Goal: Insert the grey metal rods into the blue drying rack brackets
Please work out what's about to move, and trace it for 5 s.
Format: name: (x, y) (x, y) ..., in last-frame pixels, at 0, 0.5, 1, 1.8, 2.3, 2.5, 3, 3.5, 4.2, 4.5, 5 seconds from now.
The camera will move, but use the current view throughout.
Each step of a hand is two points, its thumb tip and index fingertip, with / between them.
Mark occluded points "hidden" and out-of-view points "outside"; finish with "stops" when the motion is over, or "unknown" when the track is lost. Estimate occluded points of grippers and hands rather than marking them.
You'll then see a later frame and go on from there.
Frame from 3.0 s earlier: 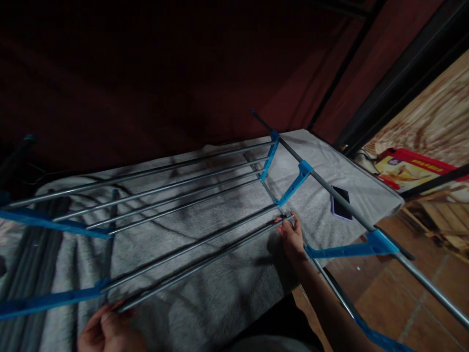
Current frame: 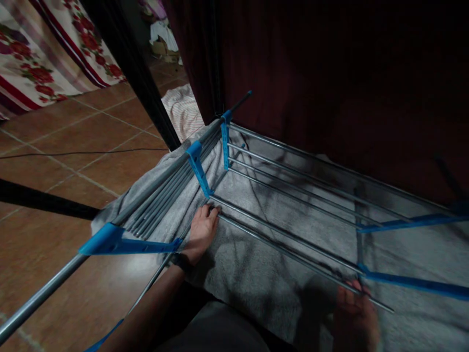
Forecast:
grey metal rod: (293, 255) (288, 253) (297, 260) (334, 252) (447, 307) (396, 219) (278, 262) (276, 257) (280, 254) (274, 249) (270, 250)
left hand: (215, 217)/(220, 210) (217, 217)/(222, 214) (216, 222)/(221, 219) (214, 225)/(220, 219) (231, 236)/(237, 233) (234, 235)/(239, 232) (227, 230)/(227, 221) (215, 218)/(210, 217) (216, 226)/(220, 222) (214, 227)/(220, 222) (210, 226)/(217, 222)

